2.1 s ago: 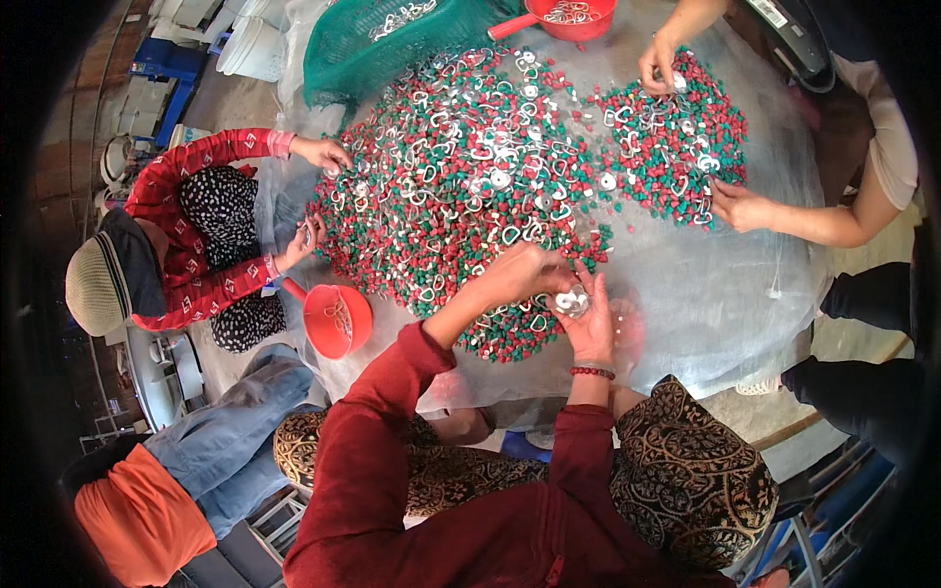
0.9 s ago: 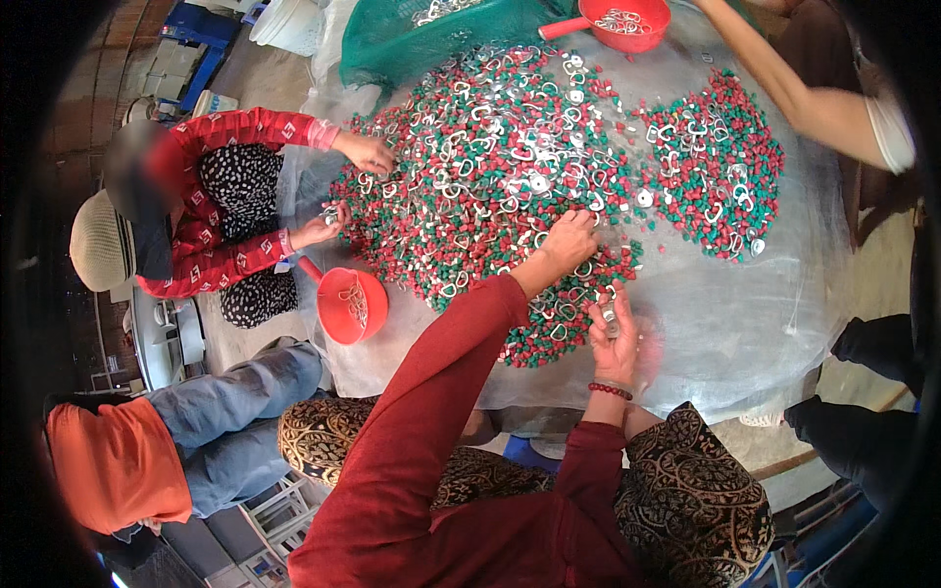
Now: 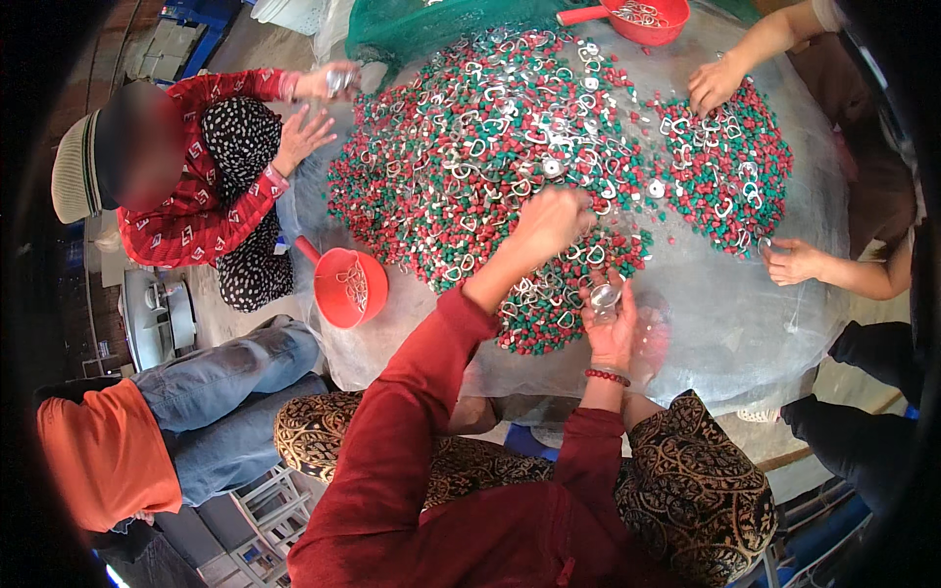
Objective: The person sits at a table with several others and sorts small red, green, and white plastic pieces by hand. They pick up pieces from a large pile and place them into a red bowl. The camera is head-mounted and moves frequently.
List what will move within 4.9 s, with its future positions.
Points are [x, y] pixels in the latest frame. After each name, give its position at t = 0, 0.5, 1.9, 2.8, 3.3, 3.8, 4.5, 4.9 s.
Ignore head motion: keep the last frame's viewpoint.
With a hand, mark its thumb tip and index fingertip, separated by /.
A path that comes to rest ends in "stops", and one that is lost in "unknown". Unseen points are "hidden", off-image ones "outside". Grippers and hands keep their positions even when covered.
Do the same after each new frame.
handful of silver metal discs: [603, 301] [609, 296] [609, 302] [610, 303] [588, 294] outside hidden hidden
left hand: [589, 218]/[583, 209] [558, 238]/[567, 226] [539, 226]/[540, 219] [506, 209]/[513, 194] [581, 272]/[585, 256] [477, 248]/[477, 237] [602, 276]/[604, 265] [587, 294]/[590, 279]
right hand: [628, 282]/[608, 270] [626, 287]/[619, 271] [628, 280]/[617, 268] [633, 275]/[617, 255] [608, 266]/[588, 256] outside [722, 126]/[712, 120] [658, 256]/[659, 241]

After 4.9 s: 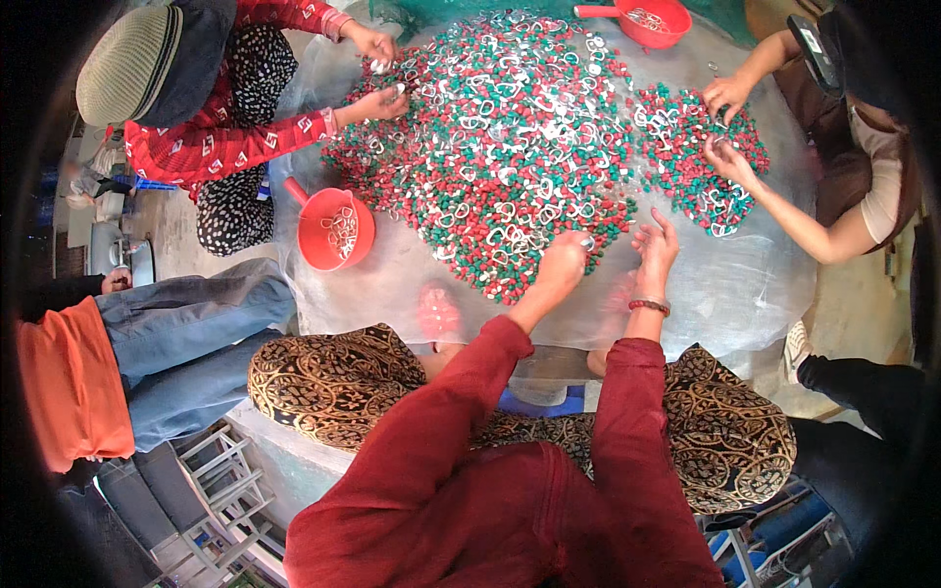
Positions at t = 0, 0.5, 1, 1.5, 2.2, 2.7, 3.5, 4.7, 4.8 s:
handful of silver pull rings: hidden hidden hidden [484, 241] [637, 260] hidden hidden [527, 233] [537, 221]
left hand: [582, 251]/[587, 238] [445, 215]/[458, 216] [508, 240]/[495, 236] [472, 230]/[484, 222] [537, 252]/[541, 247] [491, 206]/[492, 219] [604, 250]/[598, 240] [513, 227]/[537, 216] [526, 209]/[542, 197]
right hand: [649, 225]/[651, 213] [577, 226]/[580, 218] [579, 236]/[579, 229] [604, 247]/[597, 246] [646, 244]/[640, 238] [600, 249]/[611, 247] [598, 237]/[580, 222] [539, 222]/[533, 205] [559, 227]/[557, 200]

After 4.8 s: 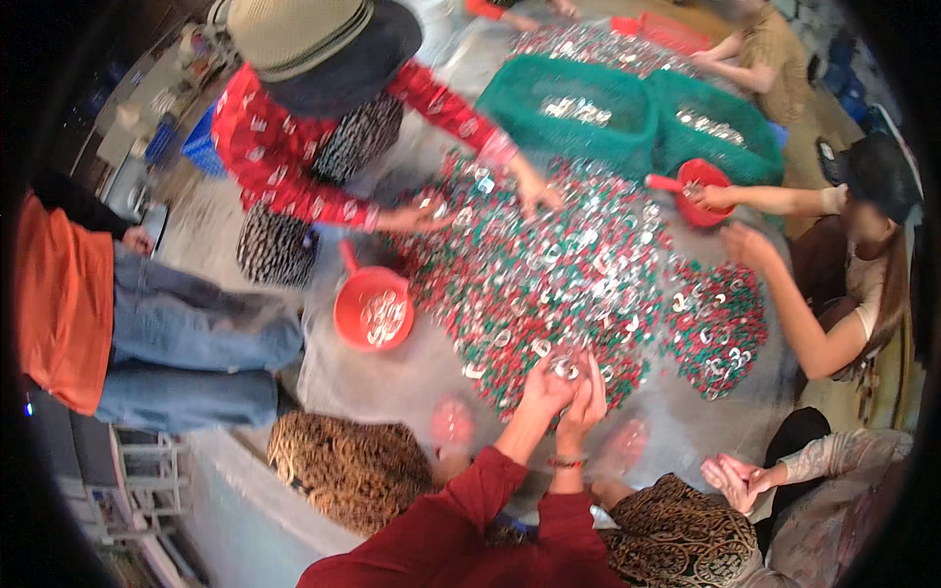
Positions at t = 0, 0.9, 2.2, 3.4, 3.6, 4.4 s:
handful of silver pull rings: [566, 366] hidden hidden hidden hidden [575, 407]
left hand: [552, 349]/[570, 343] [547, 384]/[549, 364] [540, 378]/[528, 374] [524, 379]/[514, 380] [508, 351]/[510, 359] [578, 386]/[572, 386]
right hand: [591, 381]/[593, 355] [611, 383]/[619, 374] [574, 404]/[587, 392] [585, 402]/[585, 405] [559, 410]/[570, 409] [597, 383]/[577, 377]

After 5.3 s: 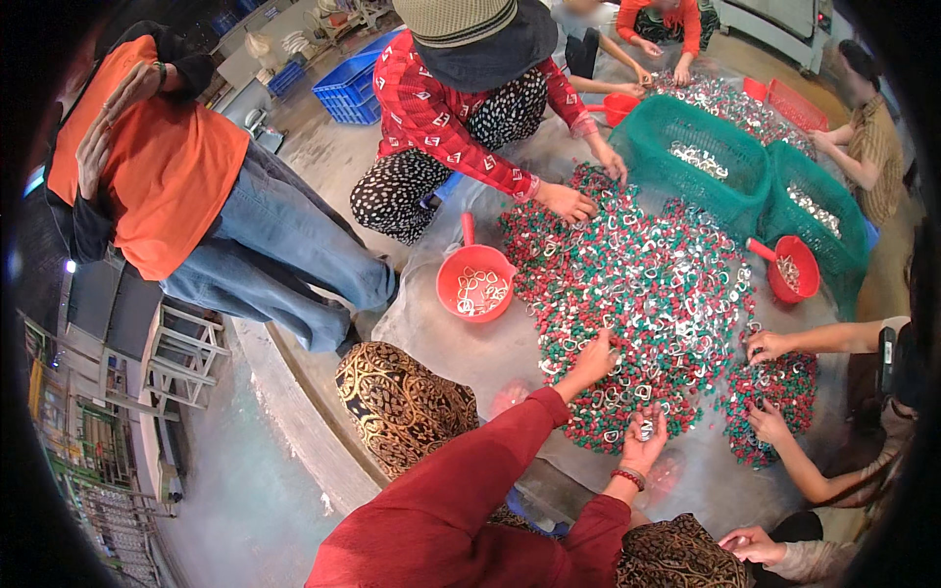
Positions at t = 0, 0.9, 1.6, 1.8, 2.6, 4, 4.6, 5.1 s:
handful of silver pull rings: [644, 428] [662, 429] [630, 456] [627, 448] [641, 429] [647, 454] [627, 410] [529, 324]
left hand: [614, 352]/[609, 339] [430, 183]/[441, 178] [626, 359]/[616, 356] [614, 369]/[602, 359] [620, 385]/[626, 380] [650, 402]/[662, 393] [612, 386]/[628, 395] [519, 305]/[524, 304]
right hand: [665, 413]/[658, 402] [684, 424]/[678, 399] [649, 447]/[653, 437] [648, 440]/[646, 429] [669, 441]/[661, 414] [667, 453]/[663, 443] [664, 403]/[656, 395] [665, 384]/[657, 369]

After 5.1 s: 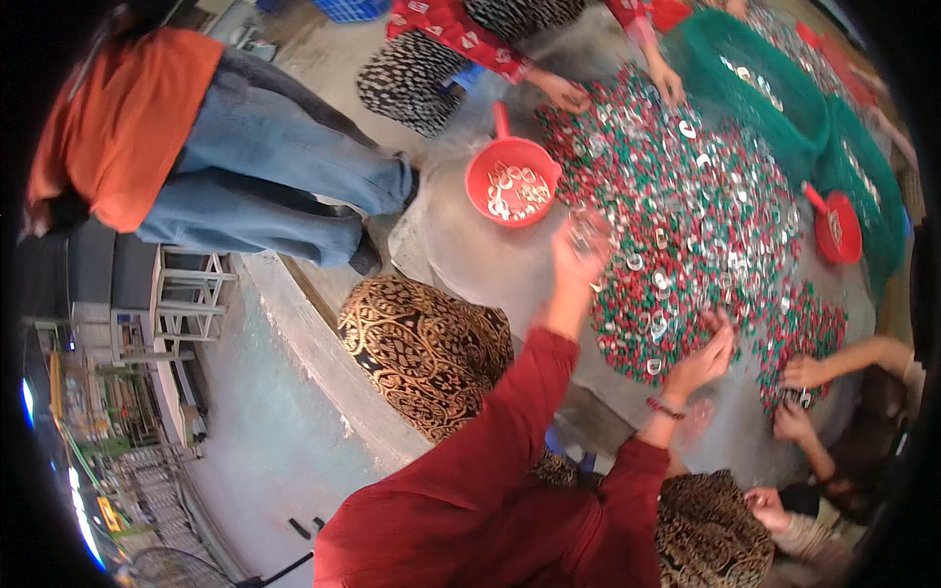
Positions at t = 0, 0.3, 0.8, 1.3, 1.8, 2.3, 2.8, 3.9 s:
handful of silver pull rings: [582, 238] [500, 175] [531, 191] hidden hidden hidden hidden hidden
handful of silver pull rings: hidden hidden hidden hidden hidden [712, 368] hidden [729, 391]
left hand: [569, 214]/[576, 214] [486, 156]/[495, 152] [652, 300]/[656, 292] [653, 323]/[655, 310] [651, 306]/[645, 303] [626, 298]/[623, 280] [661, 274]/[652, 273] [752, 336]/[752, 331]
right hand: [728, 329]/[720, 309] [719, 382]/[725, 374] [650, 365]/[659, 359] [686, 379]/[692, 368] [693, 360]/[698, 361] [721, 367]/[724, 360] [661, 347]/[667, 347] [751, 392]/[745, 381]

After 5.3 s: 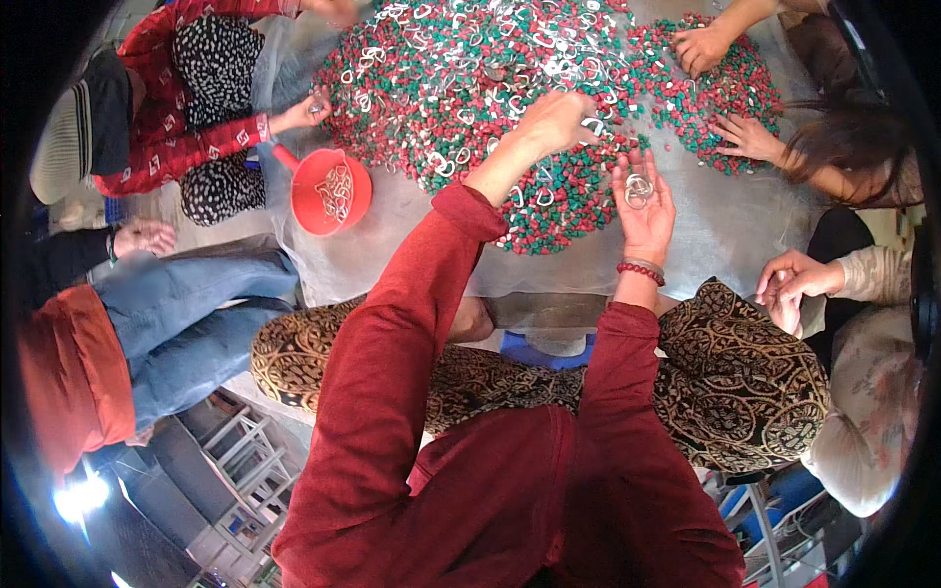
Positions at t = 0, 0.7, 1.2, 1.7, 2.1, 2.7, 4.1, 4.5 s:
handful of silver pull rings: [638, 188] [637, 191] [627, 193] [622, 190] [633, 206] [624, 200] [563, 183] [414, 182]
left hand: [594, 140]/[588, 121] [558, 207]/[558, 179] [514, 171]/[510, 159] [549, 213]/[545, 200] [550, 216]/[543, 205] [529, 194]/[516, 175] [522, 164]/[515, 152] [392, 171]/[398, 161]
right hand: [662, 177]/[645, 150] [645, 170]/[636, 149] [641, 171]/[630, 154] [642, 170]/[625, 154] [645, 186]/[637, 174] [634, 177]/[625, 164] [573, 150]/[550, 149] [454, 139]/[444, 118]

